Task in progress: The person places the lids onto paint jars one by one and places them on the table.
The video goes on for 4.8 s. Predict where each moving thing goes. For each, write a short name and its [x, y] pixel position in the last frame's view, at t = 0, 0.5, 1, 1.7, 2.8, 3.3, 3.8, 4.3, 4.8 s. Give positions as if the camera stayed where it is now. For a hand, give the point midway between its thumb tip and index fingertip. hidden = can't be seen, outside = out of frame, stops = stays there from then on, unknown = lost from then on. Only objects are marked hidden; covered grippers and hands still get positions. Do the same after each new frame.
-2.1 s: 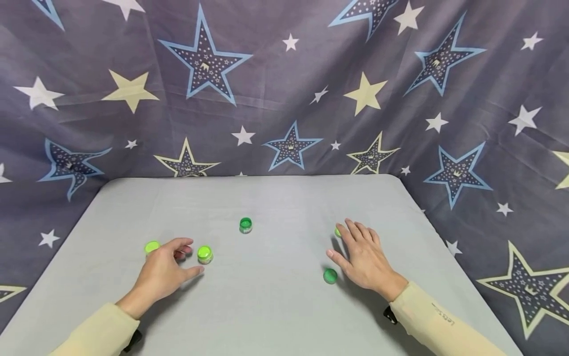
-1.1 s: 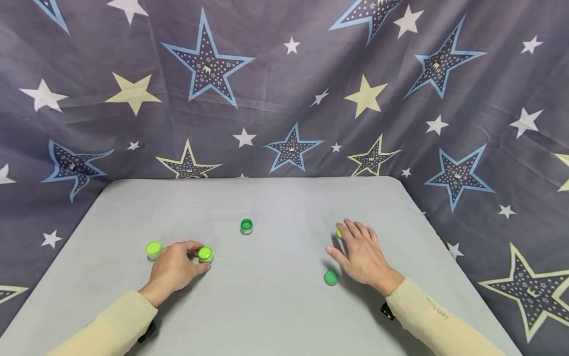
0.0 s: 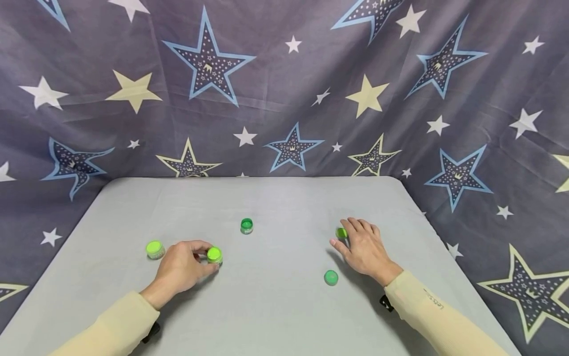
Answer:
small lime green paint jar: [214, 256] [225, 258] [234, 263] [244, 269] [255, 275] [259, 276] [260, 277] [262, 279] [265, 280]
lime green jar lid: [341, 232] [341, 232] [341, 232] [341, 232] [340, 235] [336, 238] [329, 242] [323, 248] [314, 253]
left hand: [211, 257] [222, 260] [232, 265] [241, 271] [253, 278] [256, 279] [257, 281] [260, 283] [262, 283]
right hand: [329, 230] [329, 229] [331, 232] [332, 234] [332, 236] [326, 240] [320, 243] [313, 249] [306, 254]

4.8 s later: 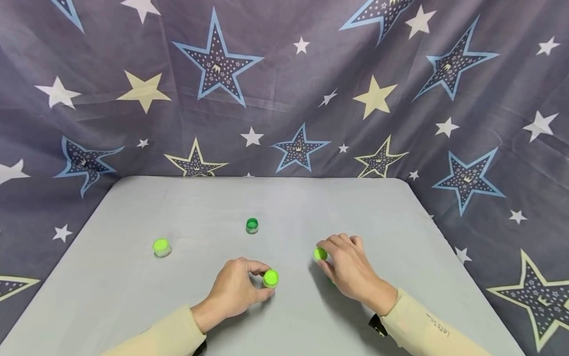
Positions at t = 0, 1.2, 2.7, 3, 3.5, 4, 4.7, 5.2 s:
small lime green paint jar: [270, 280] [281, 282] [286, 287] stops
lime green jar lid: [320, 254] [304, 265] [291, 280] stops
left hand: [267, 283] [277, 285] [284, 286] stops
right hand: [311, 255] [293, 266] [279, 282] [278, 282] [279, 284] [281, 283] [283, 282] [282, 275]

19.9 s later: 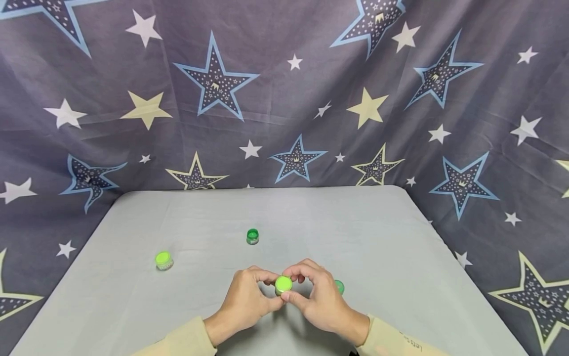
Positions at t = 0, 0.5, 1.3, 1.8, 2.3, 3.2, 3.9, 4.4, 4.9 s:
small lime green paint jar: [282, 291] [278, 287] [240, 275] [216, 274] [201, 279] [190, 285] [193, 286] hidden hidden
lime green jar lid: [283, 283] [278, 280] [240, 268] [215, 267] [200, 273] [189, 279] [190, 279] hidden hidden
left hand: [280, 290] [276, 285] [238, 273] [215, 271] [199, 277] [187, 285] [200, 273] [215, 258] [230, 248]
right hand: [275, 285] [275, 278] [288, 270] [300, 266] [313, 264] [329, 263] stops

